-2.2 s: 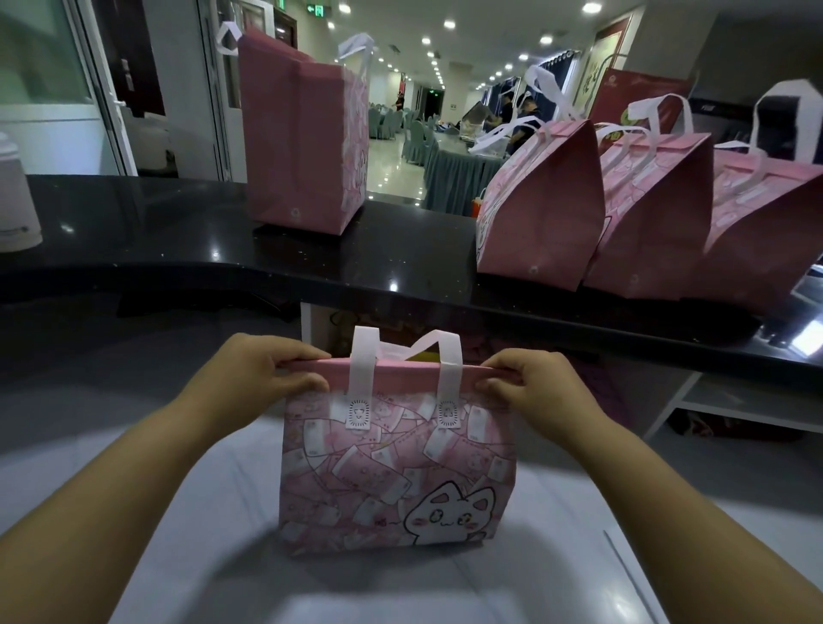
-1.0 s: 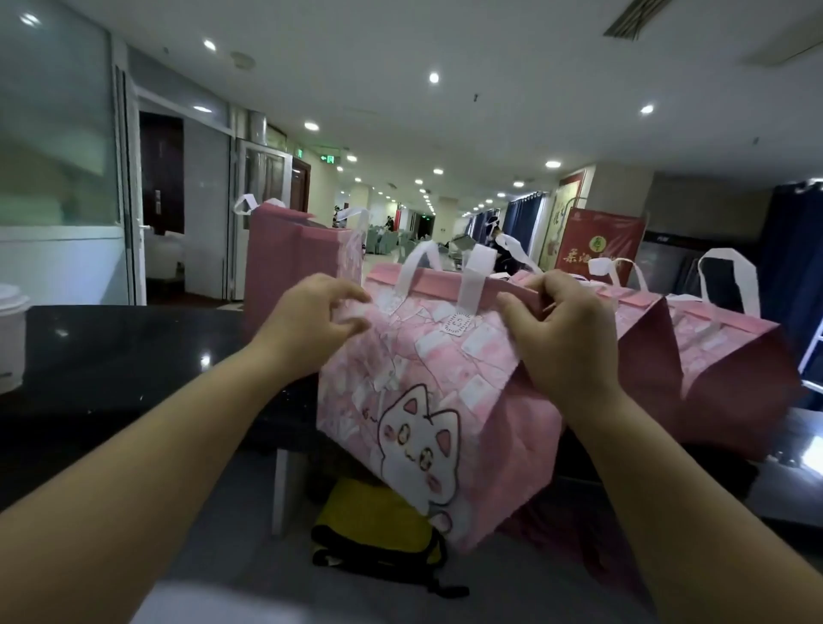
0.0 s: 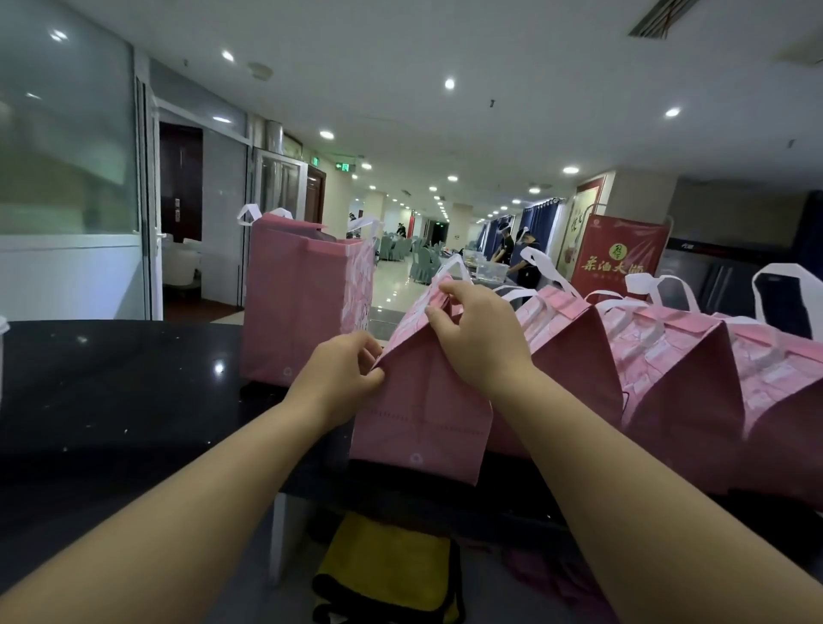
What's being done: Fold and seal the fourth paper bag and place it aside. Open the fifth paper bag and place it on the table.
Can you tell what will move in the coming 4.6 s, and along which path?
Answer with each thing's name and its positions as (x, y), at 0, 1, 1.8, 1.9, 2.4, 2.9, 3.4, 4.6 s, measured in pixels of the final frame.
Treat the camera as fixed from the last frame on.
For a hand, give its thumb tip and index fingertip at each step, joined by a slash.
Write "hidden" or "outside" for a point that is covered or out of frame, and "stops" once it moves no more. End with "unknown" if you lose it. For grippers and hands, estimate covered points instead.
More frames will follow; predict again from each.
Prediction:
pink cat-print bag: (422, 392) (433, 345) stops
pink cat-print bag: (306, 302) (290, 303) (136, 336) (28, 446) hidden outside outside outside
left hand: (380, 364)/(382, 357) (270, 276)/(257, 251) (47, 259)/(42, 204) outside unknown
right hand: (432, 301)/(440, 278) (340, 270)/(336, 250) (300, 268)/(294, 219) (277, 315)/(269, 255) outside outside outside/(430, 588) outside

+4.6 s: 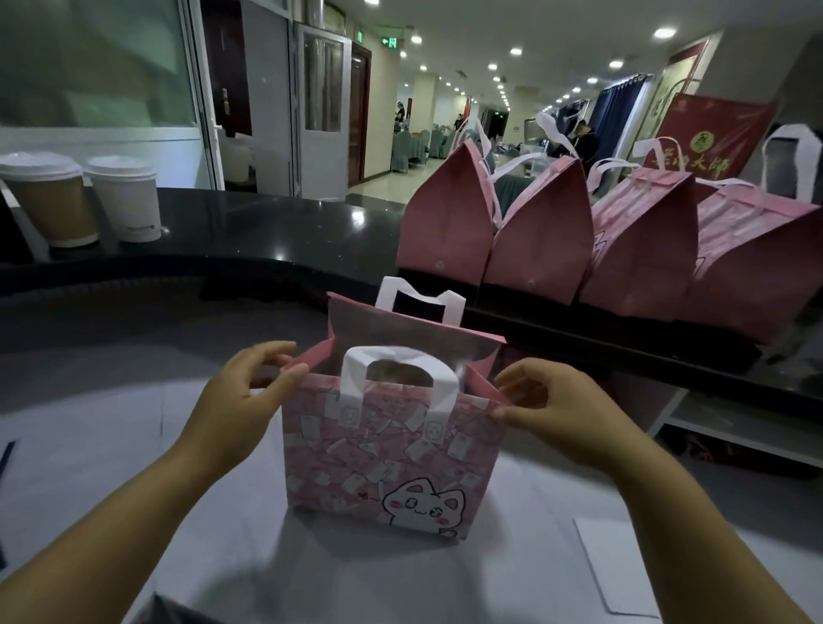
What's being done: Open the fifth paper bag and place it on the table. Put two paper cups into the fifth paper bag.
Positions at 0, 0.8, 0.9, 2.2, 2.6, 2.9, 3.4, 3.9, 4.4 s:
pink cat-print bag: (392, 431) (378, 398) (378, 398) (378, 398) (378, 398) (378, 398) (378, 398) (378, 398) (371, 412)
white lidded paper cup: (126, 198) (126, 198) (126, 198) (268, 220) (303, 259) (297, 267) (347, 249) (406, 325) (393, 369)
brown lidded paper cup: (51, 199) (51, 199) (51, 199) (179, 265) (231, 356) (237, 398) (233, 416) stops
left hand: (303, 368)/(298, 341) (87, 196)/(82, 187) (72, 178)/(65, 161) (183, 253)/(188, 208) (246, 356)/(248, 310) (257, 400)/(255, 362) (275, 323)/(288, 309) (342, 371)/(356, 303) (324, 431)/(355, 292)
right hand: (489, 413)/(491, 389) (162, 176)/(175, 168) (143, 179)/(154, 161) (231, 193)/(257, 164) (260, 233)/(298, 220) (264, 237)/(313, 245) (334, 213)/(360, 217) (389, 317)/(401, 269) (385, 381)/(371, 315)

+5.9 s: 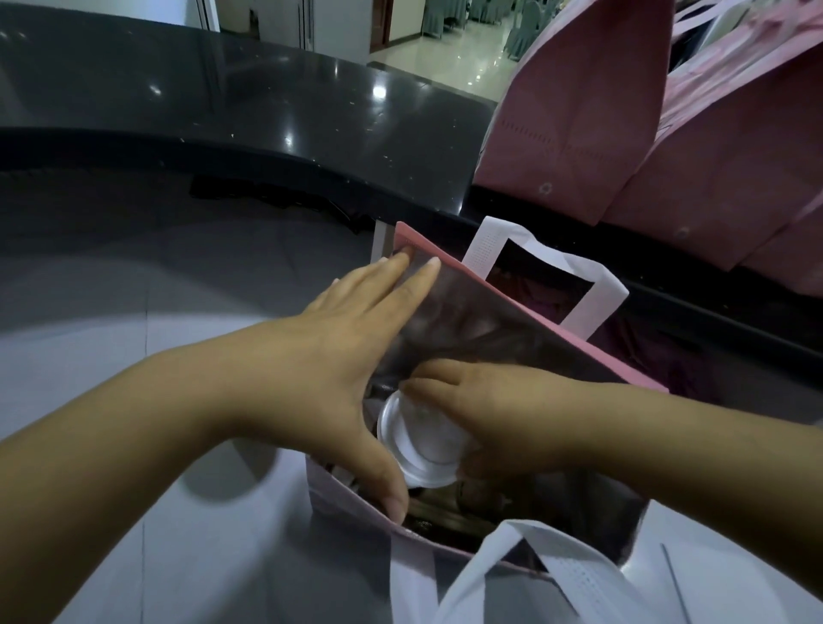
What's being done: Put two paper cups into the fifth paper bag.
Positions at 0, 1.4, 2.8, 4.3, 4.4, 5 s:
pink cat-print bag: (482, 476) (407, 535) (407, 535) (484, 488) (481, 489) (475, 472)
white lidded paper cup: (424, 437) hidden hidden (449, 448) stops
brown lidded paper cup: (234, 423) (234, 423) outside (559, 421) (564, 425) (498, 445)
left hand: (408, 527)/(451, 246) (79, 366)/(84, 324) (21, 397)/(51, 344) (455, 530)/(501, 282) (449, 525)/(503, 284) (443, 520)/(498, 276)
right hand: (453, 461)/(388, 377) (5, 367)/(71, 234) outside/(85, 45) (550, 447)/(517, 336) (546, 464)/(512, 354) (508, 447)/(493, 386)

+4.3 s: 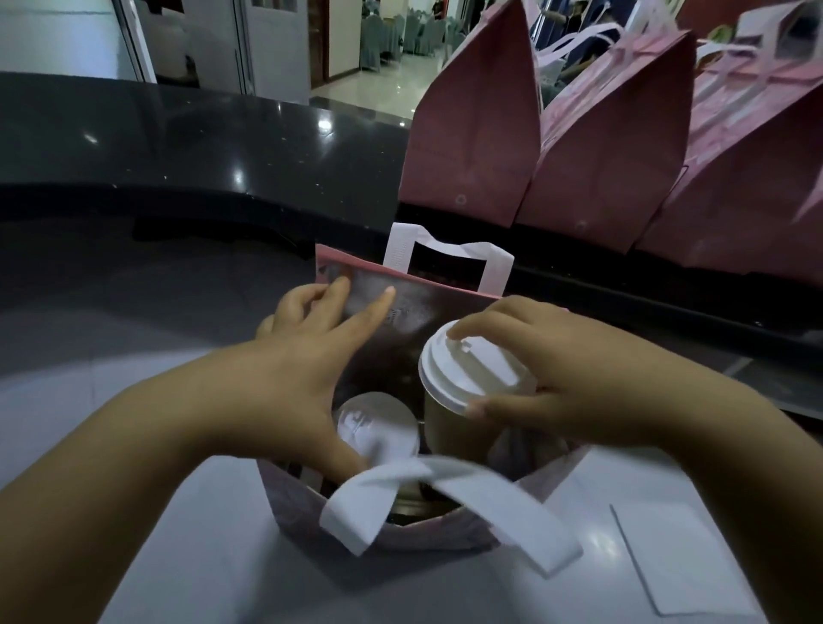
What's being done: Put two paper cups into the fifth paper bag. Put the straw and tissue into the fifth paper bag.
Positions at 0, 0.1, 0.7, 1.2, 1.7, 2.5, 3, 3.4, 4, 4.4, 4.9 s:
pink cat-print bag: (418, 463) (416, 465) (415, 454) (422, 452) (432, 431) stops
brown lidded paper cup: (465, 390) (474, 394) (439, 430) (443, 441) (468, 430) hidden hidden hidden hidden hidden hidden
pair of wrapped black straws: outside outside outside outside outside outside outside outside outside (320, 352) outside
left hand: (385, 497)/(398, 277) (380, 494)/(401, 279) (376, 491)/(400, 274) (381, 485)/(393, 269) (386, 365)/(357, 280) outside outside outside outside (214, 508)/(267, 523) (759, 565)/(782, 570)
right hand: (460, 412)/(428, 324) (462, 430)/(427, 340) (446, 429)/(430, 378) (458, 419)/(435, 394) (461, 380)/(435, 341) outside outside outside/(23, 576) outside outside/(459, 606) (821, 599)/(821, 585)

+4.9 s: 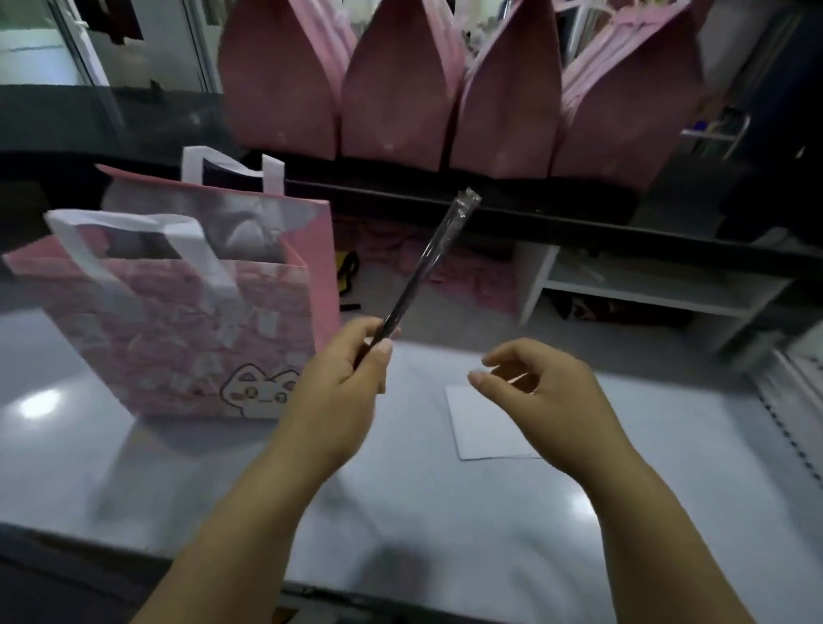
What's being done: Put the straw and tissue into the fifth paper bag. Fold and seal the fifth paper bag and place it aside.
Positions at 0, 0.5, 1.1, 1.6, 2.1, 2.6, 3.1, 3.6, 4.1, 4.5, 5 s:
pink cat-print bag: (199, 315) (199, 315) (199, 315) (199, 315) (199, 315) (195, 314) (177, 307) (157, 296) (167, 302) (165, 308) (148, 300)
pair of wrapped black straws: (422, 273) (469, 354) (468, 372) (522, 269) outside (65, 77) (97, 110) (101, 102) (162, 116) (137, 206) hidden
white tissue: (486, 425) (486, 425) (502, 425) (529, 326) (346, 116) (164, 199) (168, 207) hidden hidden hidden hidden
left hand: (389, 337)/(408, 339) (431, 401)/(439, 414) (427, 409)/(434, 420) (462, 319)/(473, 330) (225, 78)/(234, 96) (131, 229)/(106, 182) (133, 227)/(131, 194) (119, 159)/(127, 195) (137, 234)/(138, 169) (132, 241)/(125, 156) (58, 208)/(60, 172)
right hand: (469, 371)/(481, 367) (520, 424)/(552, 423) (528, 435)/(536, 423) (542, 319)/(550, 320) (396, 103)/(387, 101) (206, 168)/(190, 162) (219, 198)/(215, 189) (126, 75)/(124, 78) (165, 79)/(157, 59) (177, 225)/(167, 213) (204, 179)/(220, 170)

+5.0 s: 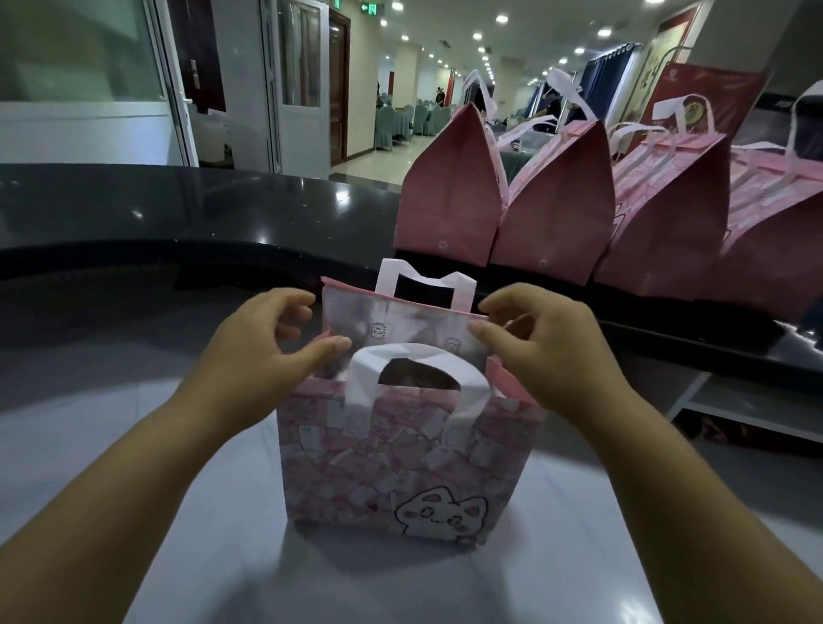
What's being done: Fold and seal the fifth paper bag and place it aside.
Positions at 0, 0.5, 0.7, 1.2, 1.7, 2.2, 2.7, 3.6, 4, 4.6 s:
left hand: (350, 342)/(323, 295) (366, 401)/(352, 339) (358, 384)/(347, 330) (359, 452)/(330, 406) (344, 446)/(330, 405) (341, 387)/(350, 345) (348, 364)/(370, 341) (343, 367)/(358, 327) (347, 364)/(370, 340) (352, 362)/(382, 340)
right hand: (469, 319)/(477, 309) (491, 422)/(476, 371) (487, 412)/(476, 366) (487, 483)/(487, 439) (492, 474)/(489, 440) (501, 416)/(481, 372) (500, 391)/(473, 356) (501, 382)/(483, 344) (471, 400)/(465, 368) (425, 426)/(433, 435)

